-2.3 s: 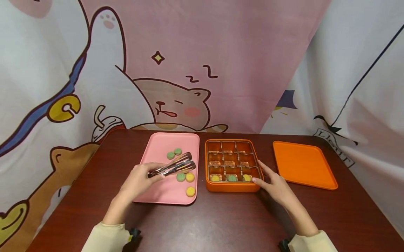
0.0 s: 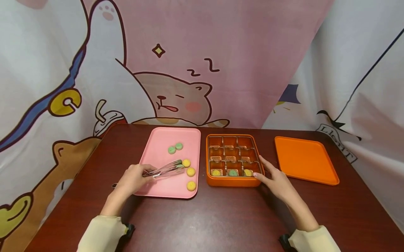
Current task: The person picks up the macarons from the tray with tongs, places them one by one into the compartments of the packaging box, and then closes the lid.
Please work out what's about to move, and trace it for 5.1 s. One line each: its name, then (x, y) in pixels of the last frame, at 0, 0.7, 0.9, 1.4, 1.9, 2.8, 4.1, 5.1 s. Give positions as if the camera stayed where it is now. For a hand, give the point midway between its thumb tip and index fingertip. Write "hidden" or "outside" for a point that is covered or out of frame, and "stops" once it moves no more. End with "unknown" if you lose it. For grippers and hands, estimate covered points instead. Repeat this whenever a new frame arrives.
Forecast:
metal tongs: (151, 174) (153, 171) (154, 171) (156, 166) (160, 162) (180, 156) (213, 152) (221, 151)
green macaron: (180, 168) (181, 164) (181, 164) (182, 158) (187, 154) (209, 149) (241, 149) (247, 150)
left hand: (160, 176) (162, 173) (162, 171) (163, 166) (168, 163) (189, 158) (219, 153) (231, 153)

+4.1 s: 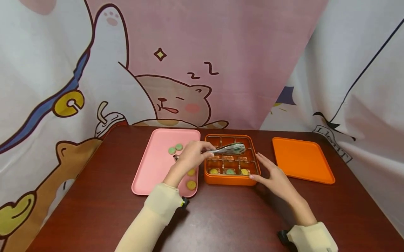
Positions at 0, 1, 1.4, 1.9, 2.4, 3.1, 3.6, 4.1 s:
metal tongs: (212, 152) (220, 151) (222, 151) (218, 151) (215, 152) (196, 155) (179, 160) (169, 169)
green macaron: (239, 148) (245, 150) (244, 159) stops
left hand: (219, 153) (229, 153) (231, 152) (226, 152) (221, 154) (201, 158) (186, 162) (177, 172)

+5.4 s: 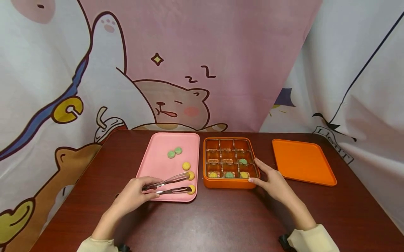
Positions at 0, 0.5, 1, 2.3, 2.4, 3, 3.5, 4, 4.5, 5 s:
metal tongs: (158, 188) (156, 192) (156, 192) (156, 194) (156, 193) (158, 188) (161, 184) (164, 177) (168, 173) (174, 168)
yellow macaron: (191, 189) (191, 189) (191, 189) (188, 191) (187, 190) (189, 184) (191, 179) (193, 172) (196, 168) (202, 162)
left hand: (165, 189) (166, 193) (166, 193) (165, 197) (165, 196) (167, 192) (169, 187) (173, 180) (178, 176) (184, 171)

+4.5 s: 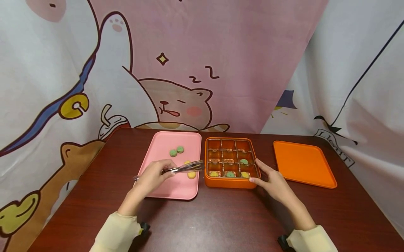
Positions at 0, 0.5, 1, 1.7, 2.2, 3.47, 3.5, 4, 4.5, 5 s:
metal tongs: (170, 171) (176, 166) (183, 160) (196, 156) (203, 155) (200, 155) (199, 155) (193, 156) (176, 163) (167, 172)
yellow macaron: (198, 166) (204, 161) (211, 154) (223, 150) (231, 151) (230, 162) stops
left hand: (180, 173) (186, 169) (192, 162) (205, 158) (211, 157) (208, 156) (207, 156) (200, 157) (183, 165) (175, 173)

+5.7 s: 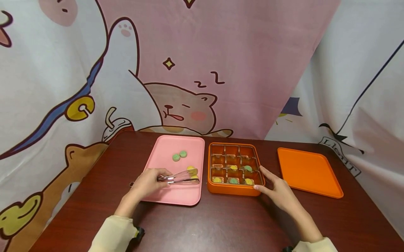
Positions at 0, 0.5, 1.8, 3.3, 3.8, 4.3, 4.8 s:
metal tongs: (167, 179) (166, 181) (167, 178) (187, 162) (192, 161) (191, 160) (177, 161)
yellow macaron: (194, 179) (193, 179) (194, 174) (214, 158) (218, 158) (219, 164) (219, 164)
left hand: (174, 182) (172, 183) (174, 179) (196, 164) (201, 164) (199, 161) (184, 161)

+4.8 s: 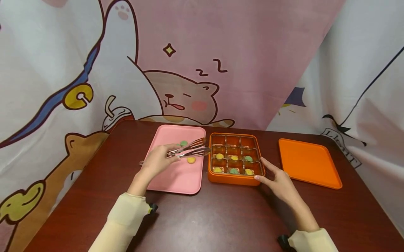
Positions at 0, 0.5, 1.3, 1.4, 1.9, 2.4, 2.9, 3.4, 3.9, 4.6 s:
metal tongs: (177, 153) (168, 159) (166, 162) (166, 162) (166, 162) (166, 162) (166, 163) (166, 157) (171, 149) (188, 140)
yellow macaron: (191, 160) (191, 160) (189, 157) (190, 157) (189, 156) (190, 156) (190, 156) (191, 149) (195, 139) (211, 130)
left hand: (185, 153) (175, 159) (174, 165) (174, 165) (173, 165) (173, 165) (173, 165) (173, 159) (178, 150) (195, 141)

